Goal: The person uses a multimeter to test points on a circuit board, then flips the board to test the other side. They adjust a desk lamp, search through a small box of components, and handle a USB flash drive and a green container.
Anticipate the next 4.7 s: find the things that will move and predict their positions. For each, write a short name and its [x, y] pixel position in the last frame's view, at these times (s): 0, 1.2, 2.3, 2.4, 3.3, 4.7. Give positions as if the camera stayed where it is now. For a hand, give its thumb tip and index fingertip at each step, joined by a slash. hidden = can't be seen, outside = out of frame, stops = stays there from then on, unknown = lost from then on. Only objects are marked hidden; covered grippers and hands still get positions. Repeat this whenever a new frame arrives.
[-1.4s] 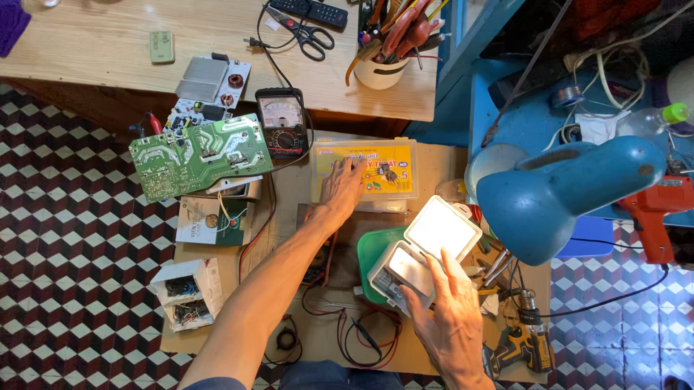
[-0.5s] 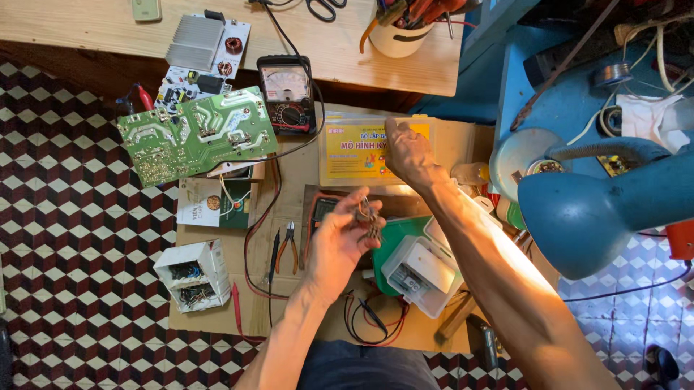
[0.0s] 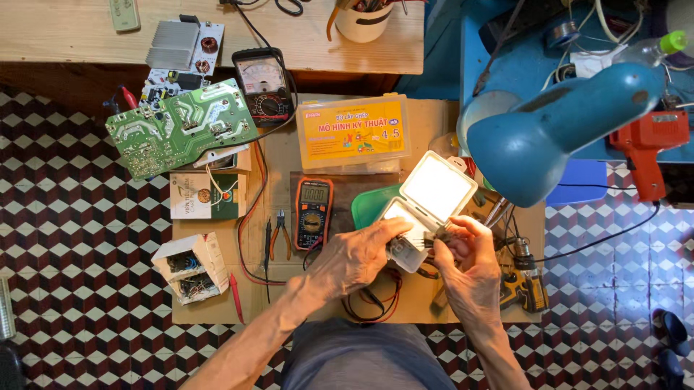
small clear hinged box with colorful label: [423, 211] [427, 215] [412, 233] [412, 232] [380, 204] [413, 42]
bunch of small electronic components: [447, 237] [407, 255] hidden hidden hidden hidden
left hand: [381, 250]/[405, 223] [395, 248]/[420, 231] [368, 242]/[363, 214] [374, 236]/[362, 212] [379, 224]/[355, 185] [393, 57]/[384, 61]
right hand: [435, 242]/[452, 215] [430, 263]/[429, 249] [423, 278]/[424, 249] [415, 282]/[417, 251] [377, 239]/[417, 182] [449, 276]/[475, 256]

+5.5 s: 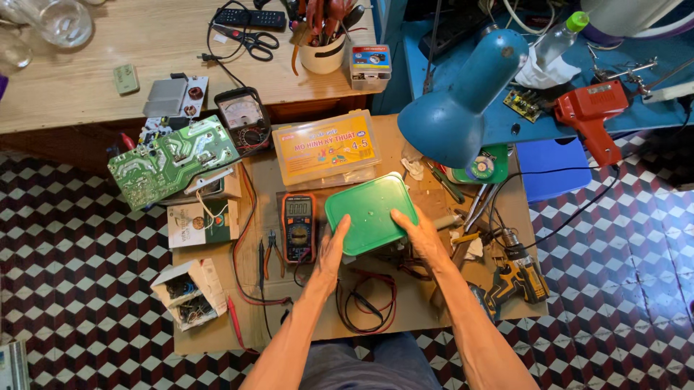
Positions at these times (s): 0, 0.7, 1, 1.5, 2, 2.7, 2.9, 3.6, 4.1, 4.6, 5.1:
green-lidded container: [371, 213] [336, 175] [309, 130] [303, 94] stops
clear plastic case with yellow label: [325, 147] [325, 147] [325, 147] [325, 146] [329, 142] [320, 124] stops
round tin with white tissue: hidden [362, 212] [362, 212] [362, 212] [362, 212] [362, 212] [359, 214] [428, 192] [428, 201] stops
left hand: [347, 223]/[343, 215] [302, 186]/[307, 176] [289, 140]/[278, 138] [327, 178]/[327, 179] [335, 176]/[331, 175] [321, 172]/[322, 173] [308, 201]/[292, 187] [320, 241]/[277, 217] [360, 218]/[347, 185] [374, 222]/[364, 182] [313, 236]/[275, 209]
right hand: [398, 210]/[396, 200] [391, 201]/[389, 190] [408, 212]/[410, 210] [368, 144]/[387, 150] [364, 135]/[386, 143] [352, 157]/[377, 144] [341, 228]/[366, 185] [412, 195]/[446, 164] [412, 222]/[436, 208] [385, 275]/[401, 268] [378, 290]/[392, 276]

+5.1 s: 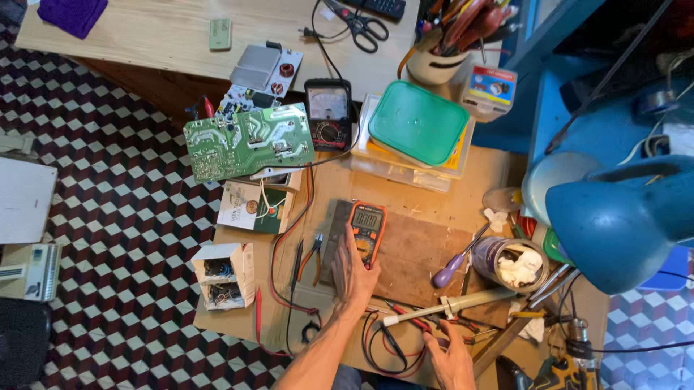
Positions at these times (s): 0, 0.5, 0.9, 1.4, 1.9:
orange digital multimeter: [364, 233] [391, 115] [421, 111] [437, 123] [437, 123]
long beige tube tool with white tip: [449, 307] [449, 307] [449, 307] [463, 319] [546, 318]
red and black test leads: [393, 344] [393, 344] [393, 344] [336, 321] [320, 287]
left hand: [376, 261]/[344, 221] [367, 161]/[362, 95] [400, 141]/[407, 86] [337, 297]/[329, 286] [398, 289]/[392, 279]
right hand: [427, 335]/[444, 322] [434, 320]/[447, 305] [437, 338]/[447, 324] [407, 338]/[413, 332] [476, 351]/[489, 345]

